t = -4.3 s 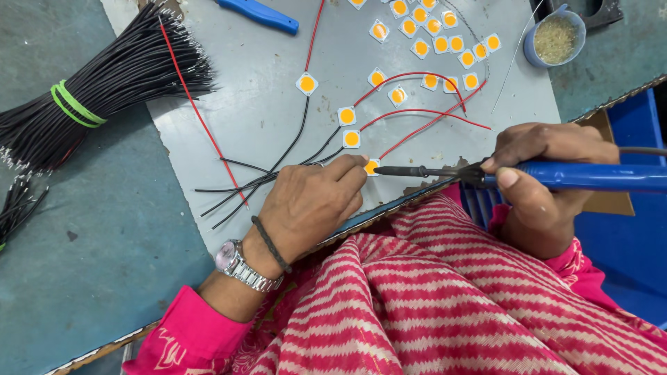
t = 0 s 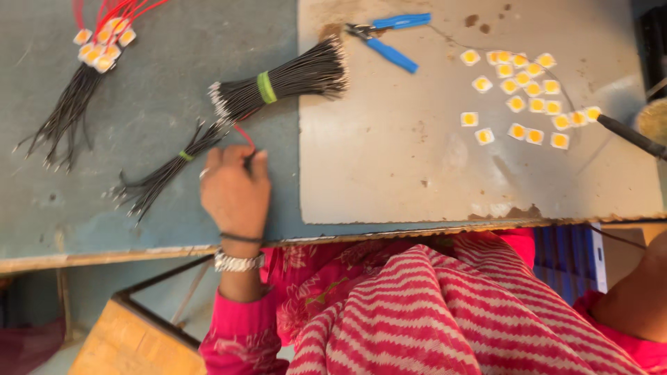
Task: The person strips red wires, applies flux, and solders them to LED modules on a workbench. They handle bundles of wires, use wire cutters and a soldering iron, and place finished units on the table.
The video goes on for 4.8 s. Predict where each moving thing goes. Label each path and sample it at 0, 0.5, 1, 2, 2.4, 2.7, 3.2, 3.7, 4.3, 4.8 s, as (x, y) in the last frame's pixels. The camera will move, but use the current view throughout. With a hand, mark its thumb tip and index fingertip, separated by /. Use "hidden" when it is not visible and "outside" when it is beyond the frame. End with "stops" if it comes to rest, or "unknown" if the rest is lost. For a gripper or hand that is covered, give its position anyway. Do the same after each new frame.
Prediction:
large banded bundle of black and red wires: (276, 84) (276, 84) (276, 84) (295, 85) (305, 65) (337, 98) (343, 120) (341, 123) (343, 123) (342, 130)
single red wire: (244, 135) (229, 163) (302, 184) (473, 190) (426, 129) (387, 102) (389, 76) (382, 86) (383, 85) (381, 91)
left hand: (264, 158)/(249, 158) (247, 159)/(242, 160) (288, 200)/(288, 192) (326, 106)/(298, 46) (312, 40)/(319, 45) (339, 66)/(356, 79) (354, 114)/(365, 100) (357, 114)/(358, 102) (356, 117)/(359, 103) (348, 124)/(360, 106)

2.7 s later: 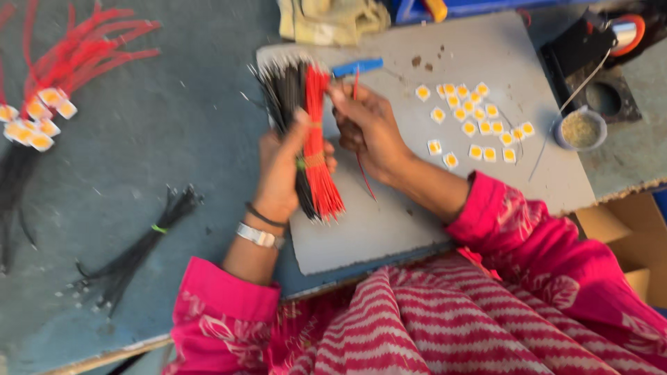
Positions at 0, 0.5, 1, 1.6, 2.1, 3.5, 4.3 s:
large banded bundle of black and red wires: (305, 141) (312, 163) (310, 166) (311, 167) (312, 173) (316, 174) (310, 161)
single red wire: (357, 141) (350, 115) (345, 124) (345, 123) (345, 129) hidden hidden
left hand: (303, 110)/(319, 120) (321, 153)/(328, 138) (325, 153)/(322, 141) (324, 156)/(323, 142) (317, 164)/(325, 145) (329, 148)/(330, 143) (324, 137)/(317, 123)
right hand: (326, 75)/(317, 77) (323, 133)/(326, 130) (322, 133)/(319, 137) (331, 133)/(324, 137) (329, 137)/(322, 141) (326, 116)/(322, 126) (338, 125)/(317, 131)

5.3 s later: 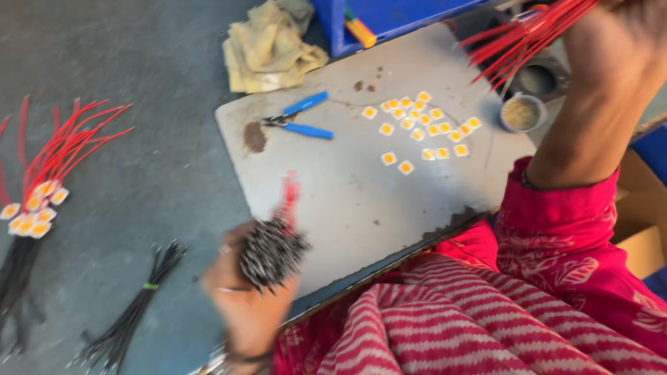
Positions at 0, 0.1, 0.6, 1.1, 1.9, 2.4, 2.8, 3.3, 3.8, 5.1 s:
blue-handled wire cutters: (295, 119) (295, 119) (295, 119) (295, 119) (295, 119) (295, 119) (295, 119) (297, 125) (405, 182) (439, 260)
large banded bundle of black and red wires: (271, 250) (233, 215) (178, 238) stops
small bunch of red wires: (537, 31) (516, 87) (381, 196) (381, 173) (380, 207) (397, 193) (329, 217) (319, 238) (342, 272) (383, 256)
left hand: (294, 233)/(265, 210) (247, 230)/(215, 208) (380, 202)/(355, 163) (382, 186)/(384, 177) (377, 220)/(376, 214) (394, 208)/(392, 200) (331, 225)/(331, 219) (327, 235)/(328, 238) (357, 268)/(356, 271) (398, 256)/(404, 252)
right hand: outside/(614, 20) outside/(623, 37) (400, 183)/(379, 193) (384, 169)/(373, 145) (383, 206)/(375, 176) (399, 194)/(389, 168) (356, 163)/(335, 100) (296, 143)/(269, 124) (423, 184)/(379, 172) (439, 282)/(415, 262)

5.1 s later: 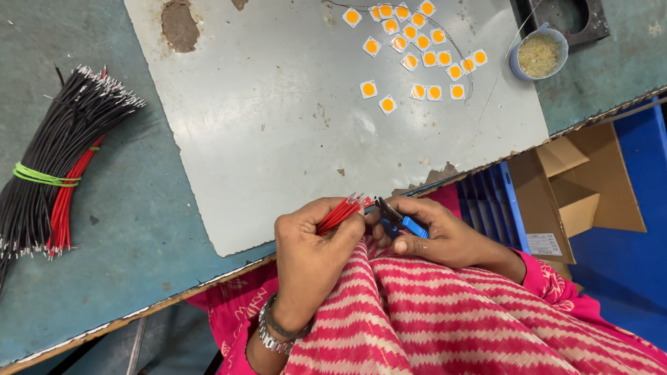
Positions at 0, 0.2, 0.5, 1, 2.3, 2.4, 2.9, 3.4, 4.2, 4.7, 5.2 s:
blue-handled wire cutters: (398, 221) (399, 221) (399, 222) (399, 223) (405, 221) (405, 221) (402, 219) (372, 210) (387, 208) (360, 211) (380, 205)
small bunch of red wires: (337, 215) (338, 215) (338, 215) (339, 218) (352, 220) (352, 220) (352, 221) (321, 223) (328, 200) hidden hidden
left hand: (354, 217)/(362, 212) (353, 218)/(357, 213) (353, 219)/(356, 214) (355, 218)/(358, 215) (364, 219)/(368, 208) (363, 220)/(369, 209) (362, 219)/(368, 207) (332, 222)/(330, 198) (328, 208)/(329, 207) unknown
right hand: (394, 247)/(372, 220) (394, 247)/(372, 221) (394, 249)/(373, 222) (391, 250)/(377, 226) (402, 254)/(379, 228) (401, 253)/(380, 229) (402, 245)/(377, 225) (366, 234)/(359, 220) (383, 234)/(359, 216) (358, 229)/(345, 217) (376, 226)/(352, 210)

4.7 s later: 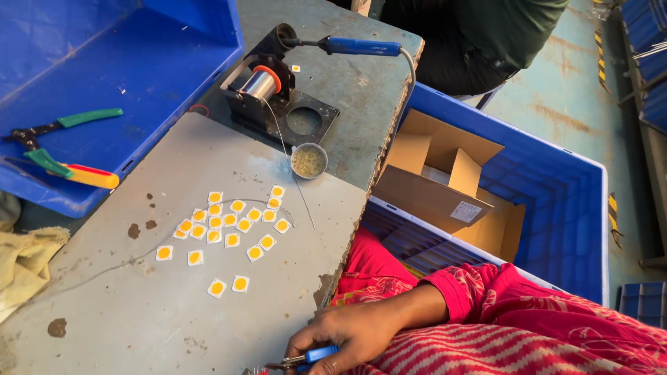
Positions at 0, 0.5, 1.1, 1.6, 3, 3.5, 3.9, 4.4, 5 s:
blue-handled wire cutters: (305, 359) (312, 345) (337, 335) (340, 339) (344, 334) (342, 336) (341, 335) (343, 331) (341, 338)
right hand: outside (320, 373)/(296, 370) (350, 359)/(322, 352) (351, 368)/(323, 357) (361, 372)/(328, 354) (357, 374)/(324, 354) (355, 369)/(326, 352) (351, 361)/(334, 352) (358, 366)/(330, 352)

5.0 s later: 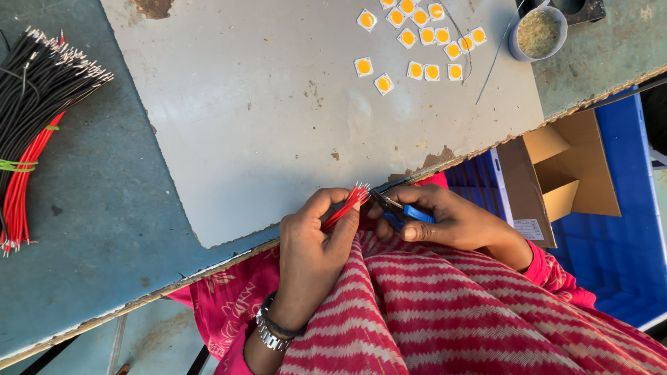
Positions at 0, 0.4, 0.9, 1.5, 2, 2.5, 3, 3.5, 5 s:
right hand: (402, 239)/(374, 213) (398, 233)/(373, 212) (399, 225)/(369, 211) (392, 227)/(375, 215) (390, 232)/(370, 210) (391, 234)/(370, 211) (390, 237)/(368, 214) (392, 237)/(370, 215) (394, 243)/(373, 214)

